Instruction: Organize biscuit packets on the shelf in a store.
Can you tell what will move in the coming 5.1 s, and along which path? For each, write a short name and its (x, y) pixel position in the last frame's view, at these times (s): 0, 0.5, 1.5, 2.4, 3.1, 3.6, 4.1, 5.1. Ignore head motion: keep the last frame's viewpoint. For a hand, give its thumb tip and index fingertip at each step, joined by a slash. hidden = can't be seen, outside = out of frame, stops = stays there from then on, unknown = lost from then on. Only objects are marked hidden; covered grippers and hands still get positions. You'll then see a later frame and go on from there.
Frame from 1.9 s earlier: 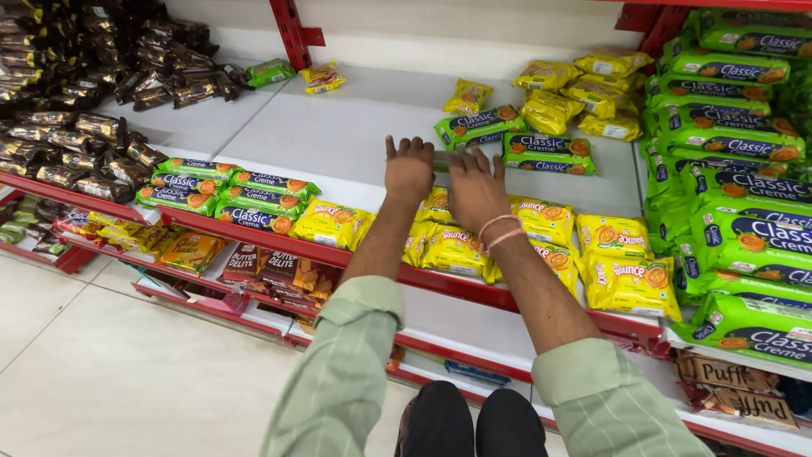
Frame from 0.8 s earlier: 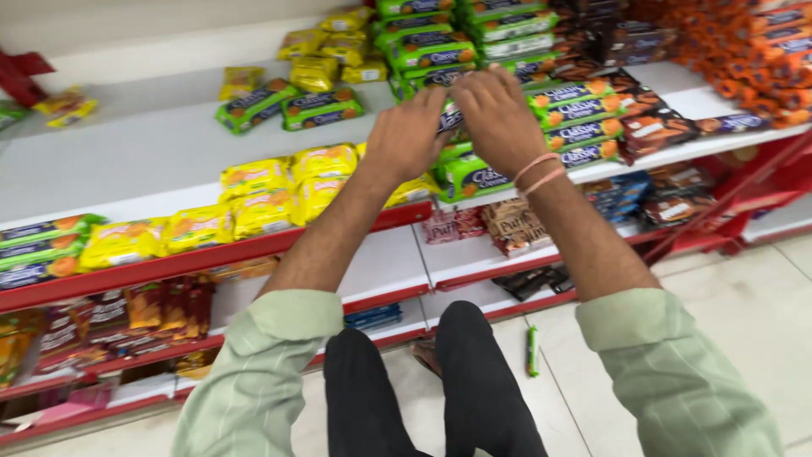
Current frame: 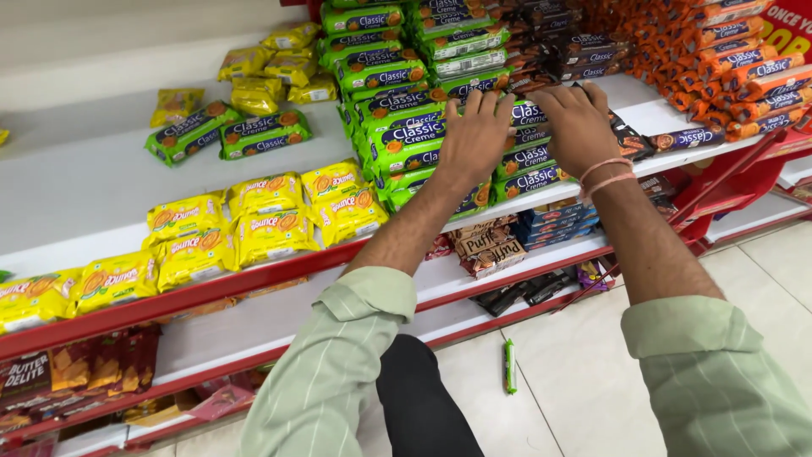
green Classic Creme biscuit packet: (525, 113) (529, 113) (537, 114) (537, 114) (521, 107) (522, 106) (529, 104) (560, 130)
bunch of green Classic Creme packets: (528, 160) (528, 160) (550, 160) (542, 158) (536, 146) (537, 141) (534, 148) (550, 155)
left hand: (513, 132)/(509, 93) (515, 133)/(508, 100) (509, 210)/(527, 158) (508, 206)/(528, 152) (513, 183)/(526, 134) (519, 172)/(522, 117) (519, 128)/(503, 90) (542, 166)/(518, 125)
right hand: (553, 132)/(531, 96) (553, 125)/(532, 98) (526, 175)/(567, 171) (524, 167)/(577, 169) (521, 165)/(573, 163) (532, 156)/(580, 132) (502, 185)/(554, 141) (560, 139)/(548, 138)

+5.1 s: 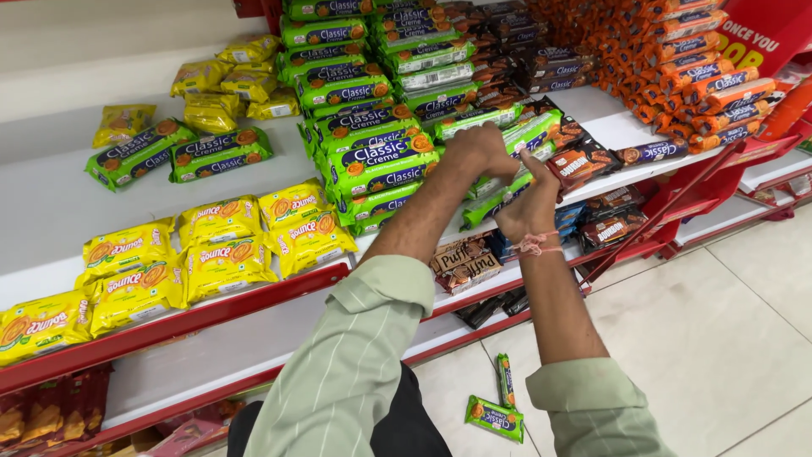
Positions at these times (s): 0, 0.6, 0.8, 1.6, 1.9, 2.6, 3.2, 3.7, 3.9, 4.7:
green Classic Creme biscuit packet: (523, 143) (529, 149) (533, 149) (497, 138) (343, 149) outside (13, 243) outside (1, 246) outside
bunch of green Classic Creme packets: (514, 169) (519, 175) (523, 176) (491, 158) (346, 172) (36, 248) (80, 235) (69, 237) (57, 246) hidden
green Classic Creme biscuit packet: hidden hidden hidden hidden hidden hidden hidden (59, 238) (33, 252) (41, 245)
left hand: (507, 180)/(482, 138) (519, 190)/(498, 163) (519, 194)/(490, 150) (489, 193)/(437, 124) (350, 222)/(293, 157) (34, 276)/(65, 243) (54, 234)/outside (23, 244)/outside (16, 244)/outside outside
right hand: (521, 154)/(512, 152) (531, 160)/(519, 155) (532, 163)/(517, 157) (491, 166)/(490, 131) (330, 193)/(337, 139) outside/(35, 201) (68, 226)/(91, 205) (58, 221)/(88, 194) (13, 242)/(37, 201) outside

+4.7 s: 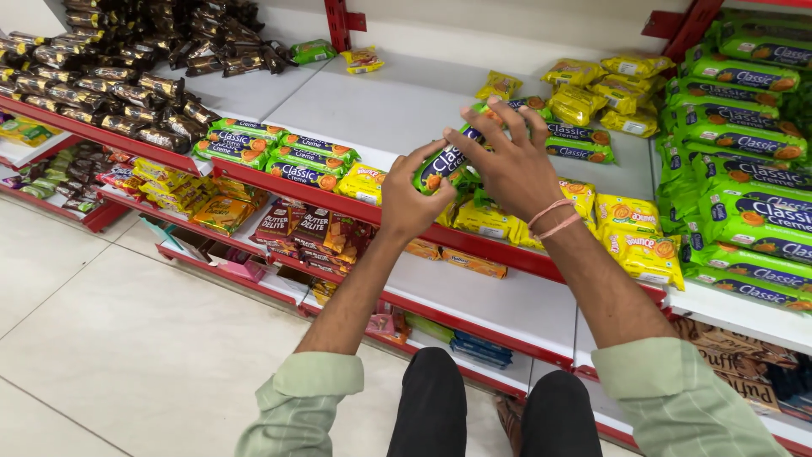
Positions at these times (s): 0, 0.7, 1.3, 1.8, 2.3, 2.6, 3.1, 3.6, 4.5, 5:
green Classic Creme biscuit packet: (454, 156) (588, 169) outside outside outside outside outside stops
left hand: (446, 183)/(440, 138) (566, 196)/(577, 153) outside outside outside outside outside outside outside outside
right hand: (475, 157)/(450, 134) (611, 172)/(597, 148) outside outside outside outside outside outside outside outside

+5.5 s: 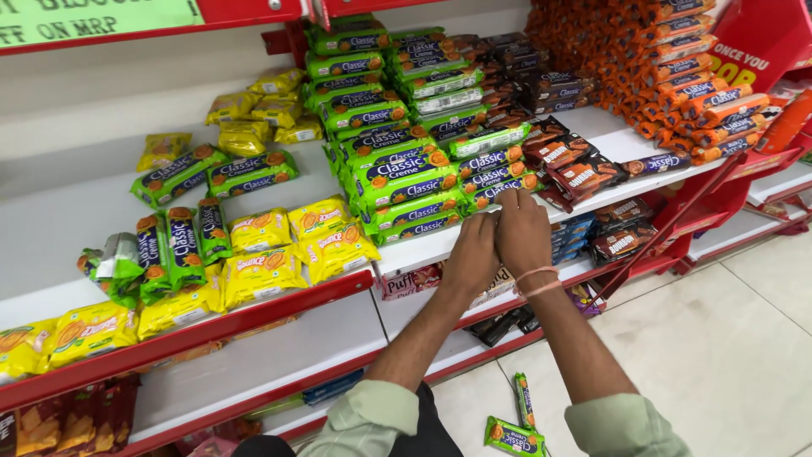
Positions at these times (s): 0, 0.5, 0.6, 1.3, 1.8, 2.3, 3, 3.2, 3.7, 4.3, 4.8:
green Classic Creme biscuit packet: (118, 261) (118, 261) (118, 261) (118, 261) (100, 259) (84, 257) (143, 234) (139, 238) (234, 252) (456, 218) (514, 213)
left hand: (493, 239)/(497, 211) (407, 266)/(402, 228) (371, 272)/(366, 236) (110, 319)/(70, 289) (114, 318)/(78, 287) (96, 302)/(37, 272) (161, 306)/(104, 258) (154, 313)/(68, 264) (203, 273)/(196, 244) (435, 242)/(435, 210) (502, 231)/(505, 207)
right hand: (501, 211)/(500, 201) (406, 229)/(397, 211) (376, 232)/(368, 215) (124, 291)/(90, 262) (117, 280)/(85, 266) (96, 269)/(93, 249) (101, 267)/(115, 251) (118, 261)/(144, 236) (242, 277)/(223, 236) (457, 231)/(443, 203) (525, 226)/(510, 203)

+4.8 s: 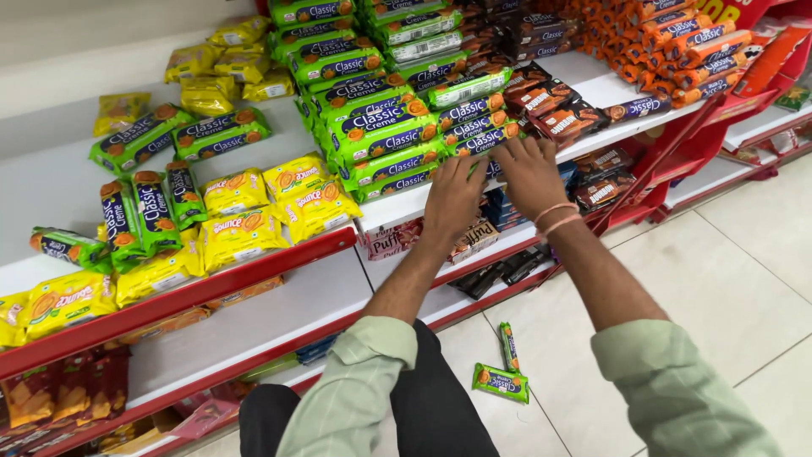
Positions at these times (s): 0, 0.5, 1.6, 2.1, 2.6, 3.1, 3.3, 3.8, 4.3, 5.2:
green Classic Creme biscuit packet: (155, 209) (155, 209) (155, 209) (155, 209) (155, 209) (135, 209) (144, 203) (144, 212) (133, 212) (219, 208)
left hand: (483, 184)/(486, 158) (464, 197)/(482, 159) (476, 191)/(476, 163) (422, 209)/(417, 172) (234, 258)/(203, 225) (78, 320)/(42, 293) (94, 299)/(74, 274) (93, 256)/(127, 259) (84, 253)/(112, 255) (187, 261)/(139, 226)
right hand: (506, 178)/(491, 153) (506, 171)/(487, 152) (485, 182)/(481, 151) (426, 190)/(422, 159) (232, 241)/(206, 209) (101, 279)/(82, 243) (118, 275)/(99, 242) (108, 283)/(93, 262) (125, 301)/(58, 279) (207, 224)/(170, 211)

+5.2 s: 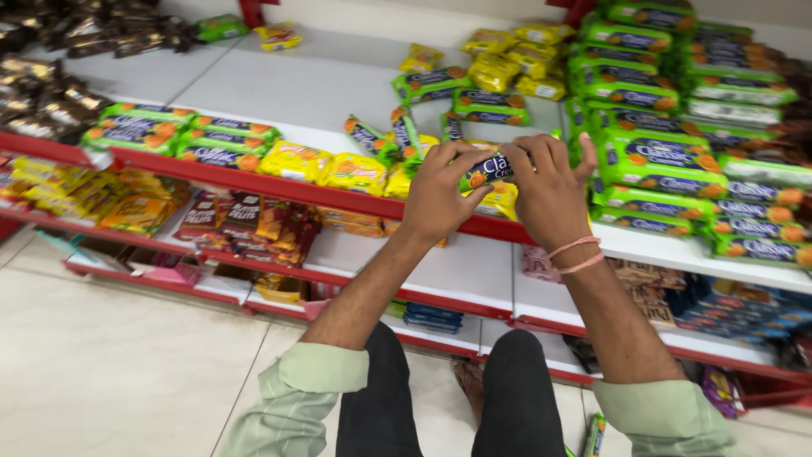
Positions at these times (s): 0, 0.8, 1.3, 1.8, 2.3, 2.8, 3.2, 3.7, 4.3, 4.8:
green Classic Creme biscuit packet: (497, 165) (790, 246) (801, 224) (766, 220) (771, 223) (778, 233) (778, 233) hidden hidden hidden
green Classic Creme biscuit packet: (406, 135) (406, 135) (406, 135) (406, 135) (406, 135) (406, 135) (406, 135) (398, 132) (388, 128) (390, 137)
left hand: (492, 192)/(491, 149) (784, 264)/outside (805, 241)/outside (761, 220)/(767, 216) (775, 220)/(793, 201) (718, 192)/(764, 143) (535, 158)/(553, 106) (378, 162)/(373, 118) (373, 163)/(379, 143) (389, 143)/(393, 157)
right hand: (515, 173)/(504, 150) outside outside (807, 242)/(800, 211) outside (745, 188)/(788, 142) (553, 152)/(572, 102) (397, 163)/(390, 123) (378, 169)/(377, 145) (372, 191)/(379, 165)

